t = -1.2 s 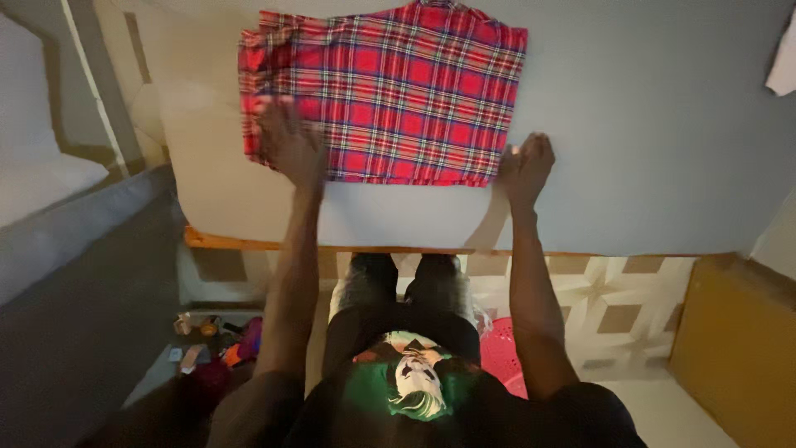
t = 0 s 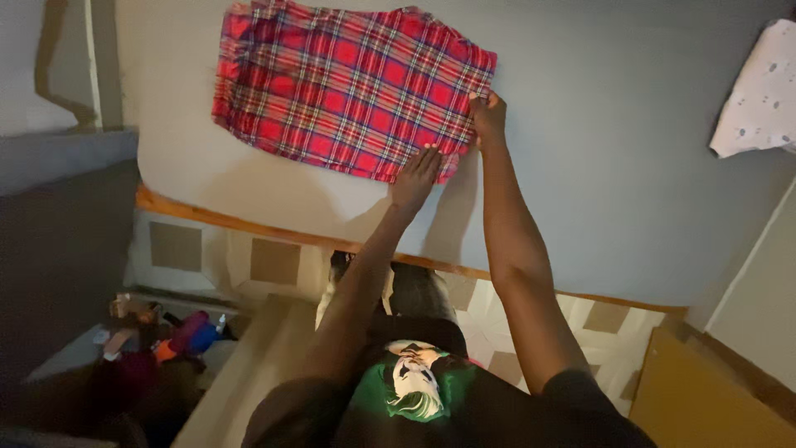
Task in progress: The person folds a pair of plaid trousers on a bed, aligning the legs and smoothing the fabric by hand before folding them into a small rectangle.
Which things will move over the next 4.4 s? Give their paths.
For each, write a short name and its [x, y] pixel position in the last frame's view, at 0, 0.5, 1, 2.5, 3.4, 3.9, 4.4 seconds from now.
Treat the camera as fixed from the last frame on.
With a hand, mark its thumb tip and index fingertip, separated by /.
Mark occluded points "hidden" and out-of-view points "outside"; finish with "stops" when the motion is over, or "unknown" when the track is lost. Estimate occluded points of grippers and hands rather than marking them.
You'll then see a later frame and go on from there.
red plaid trousers: [354, 93] [383, 103] [373, 110] [365, 112] [372, 126] [362, 144] [370, 149]
left hand: [433, 170]/[439, 151] [464, 194]/[472, 164] [432, 199]/[426, 175] [368, 88]/[371, 51] [362, 86]/[352, 54] [311, 149]/[308, 148] [326, 148]/[314, 119]
right hand: [470, 94]/[471, 92] [508, 102]/[498, 99] [467, 52]/[469, 68] [359, 147]/[392, 128] [362, 188]/[366, 185] [415, 162]/[420, 156] [407, 177]/[412, 165]

